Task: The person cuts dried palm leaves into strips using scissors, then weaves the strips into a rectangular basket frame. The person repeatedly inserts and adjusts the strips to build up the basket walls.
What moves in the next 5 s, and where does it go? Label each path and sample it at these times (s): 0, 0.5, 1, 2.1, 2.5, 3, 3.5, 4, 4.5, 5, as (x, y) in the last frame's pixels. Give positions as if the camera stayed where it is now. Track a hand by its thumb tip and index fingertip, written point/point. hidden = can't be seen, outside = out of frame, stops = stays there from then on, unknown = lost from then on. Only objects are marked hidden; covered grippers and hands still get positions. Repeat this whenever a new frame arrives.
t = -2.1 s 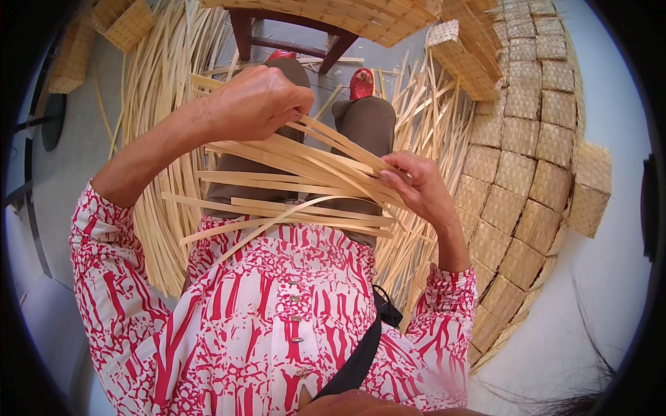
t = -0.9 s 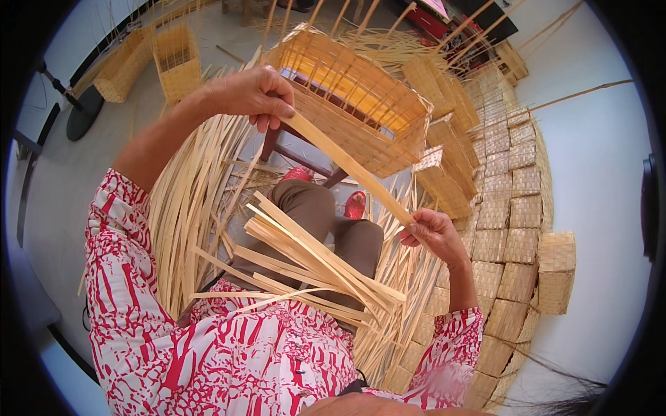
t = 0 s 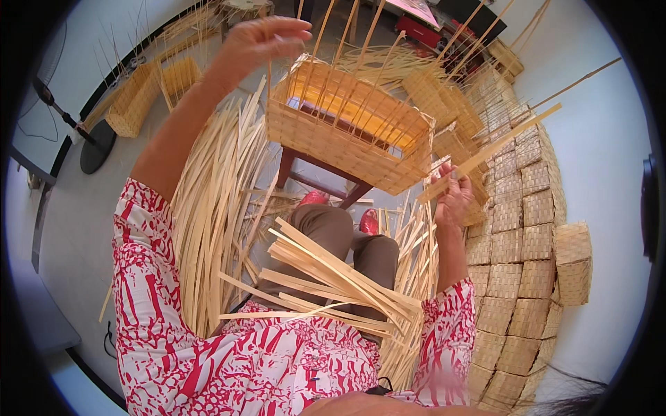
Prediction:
pair of flat palm leaf strips: (491, 149) (484, 137) (483, 135) (503, 116) (301, 84) (332, 106) (324, 117) (357, 122) (359, 124) (353, 124)
left hand: (295, 44)/(300, 25) (344, 85)/(350, 71) (397, 123)/(406, 112) (397, 164)/(420, 172) (387, 173)/(407, 173) (393, 168)/(411, 162) (293, 4)/outside (251, 73)/(261, 65) (242, 78)/(249, 72) (246, 79)/(252, 74)
right hand: (455, 172)/(456, 167) (439, 160)/(438, 158) (434, 159)/(432, 155) (451, 156)/(447, 151) (410, 135)/(407, 133) (400, 142)/(402, 138) (442, 142)/(434, 131) (442, 169)/(438, 164) (445, 165)/(439, 161) (436, 170)/(436, 169)

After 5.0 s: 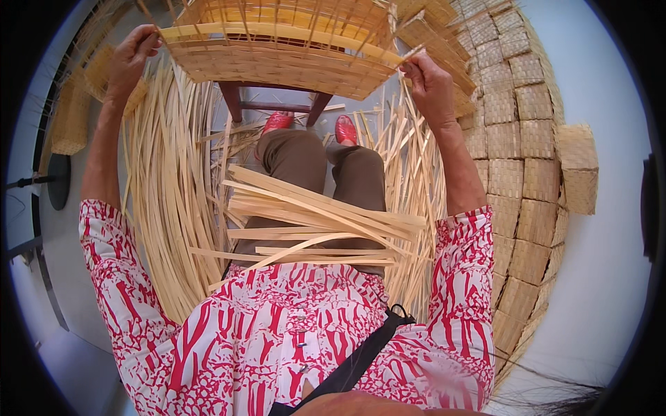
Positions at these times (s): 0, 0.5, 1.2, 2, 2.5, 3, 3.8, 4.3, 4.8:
pair of flat palm leaf strips: (281, 31) (289, 33) (312, 41) (287, 36) stops
pair of flat palm leaf strips: hidden hidden (307, 191) (307, 191) (304, 188) (319, 158) (305, 93) (311, 94) (279, 82)
left hand: (155, 36)/(160, 29) (167, 30)/(170, 26) (234, 28)/(237, 24) (253, 150)/(256, 137) (251, 170)/(246, 168) (258, 119)/(251, 124) (298, 80)/(309, 75) (262, 59)/(273, 57) (253, 69)/(264, 52)
right hand: (409, 63)/(409, 62) (412, 68)/(409, 68) (410, 66)/(407, 65) (395, 143)/(390, 139) (358, 201)/(359, 196) (364, 186)/(357, 189) (366, 156)/(348, 163) (364, 142)/(344, 148) (377, 151)/(366, 148)

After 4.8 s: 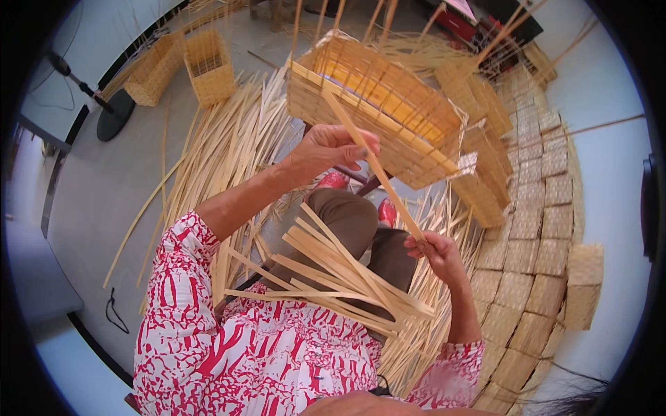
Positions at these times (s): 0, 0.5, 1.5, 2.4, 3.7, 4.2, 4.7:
pair of flat palm leaf strips: (375, 164) (529, 195) (516, 165) (506, 153) (384, 103) (386, 85) (381, 102)
left hand: (356, 142)/(366, 129) (327, 21)/outside (439, 114)/(452, 81) (466, 151)/(465, 141) (424, 185)/(432, 180) (439, 128)/(452, 118) outside
right hand: (419, 242)/(411, 236) (481, 213)/(482, 202) (471, 177)/(470, 166) (468, 169)/(468, 160) (445, 140)/(444, 138) (476, 139)/(466, 125) (475, 168)/(473, 156)

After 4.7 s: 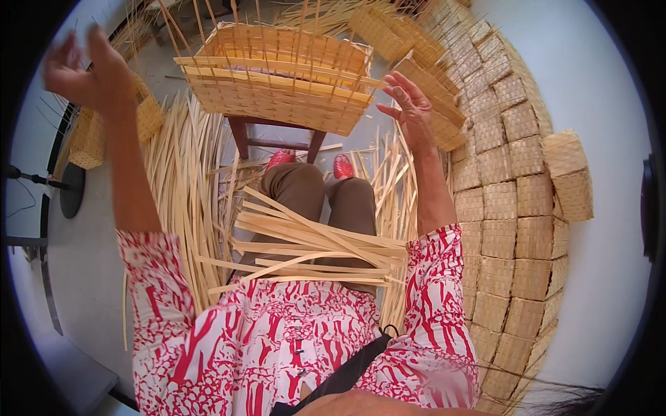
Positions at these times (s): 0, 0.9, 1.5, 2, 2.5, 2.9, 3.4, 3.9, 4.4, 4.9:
pair of flat palm leaf strips: (281, 66) (285, 72) (284, 74) (283, 72) (287, 72) (297, 68) (289, 66) (288, 69) (287, 67) (289, 72)
left hand: (117, 15)/(100, 22) (250, 64)/(254, 51) (187, 56)/(194, 50) (185, 60)/(192, 54) (188, 60)/(189, 54) (226, 41)/(224, 37) (250, 38)/(245, 39) (250, 34)/(240, 38) (273, 38)/(267, 40) (289, 47)/(281, 46)
right hand: (400, 90)/(395, 80) (390, 94)/(387, 91) (407, 96)/(403, 96) (412, 98)/(407, 95) (407, 94)/(402, 93) (402, 98)/(401, 95) (313, 66)/(315, 56) (308, 70)/(311, 70) stops

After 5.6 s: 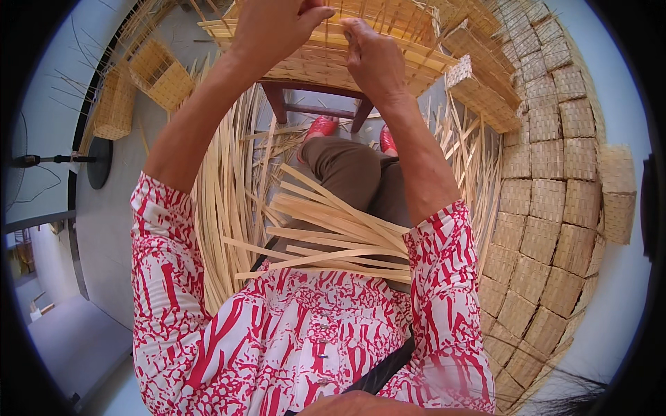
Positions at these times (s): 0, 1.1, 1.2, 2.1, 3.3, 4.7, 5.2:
pair of flat palm leaf strips: hidden (366, 208) (366, 208) (366, 208) (354, 211) (351, 120) (365, 137)
left hand: (329, 6)/(316, 5) (402, 17)/(396, 18) (396, 13)/(391, 15) (369, 35)/outside (299, 188)/(294, 184) (344, 84)/(354, 80) (311, 70)/(323, 62)
right hand: (351, 37)/(348, 30) (393, 41)/(405, 36) (398, 43)/(406, 36) (459, 63)/(455, 55) (396, 224)/(400, 217) (404, 169)/(392, 163) (446, 140)/(425, 134)

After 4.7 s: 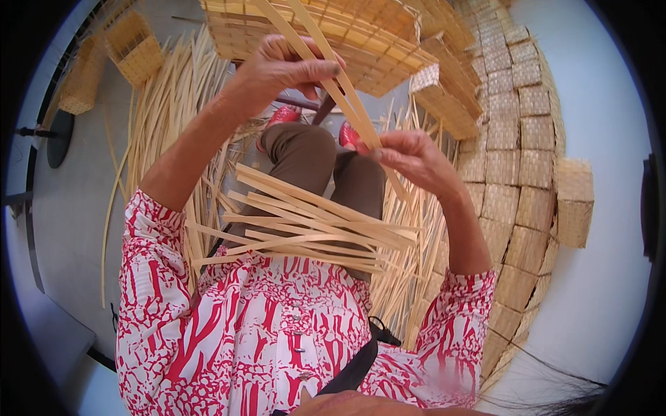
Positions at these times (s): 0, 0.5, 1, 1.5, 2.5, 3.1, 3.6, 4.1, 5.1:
pair of flat palm leaf strips: (341, 92) (353, 109) (327, 85) (323, 91) (477, 60) (470, 44) (466, 44) (460, 45) (489, 38)
left hand: (330, 64)/(338, 63) (299, 47)/(310, 43) (318, 58)/(327, 59) (326, 63)/(338, 69) outside outside outside outside (469, 5)/(464, 4)
right hand: (374, 153)/(362, 148) (419, 126)/(400, 120) (369, 151)/(352, 159) (373, 156)/(357, 160) (451, 77)/(448, 70) (436, 66)/(431, 58) (431, 61)/(426, 55) (432, 58)/(425, 53) (452, 59)/(445, 52)

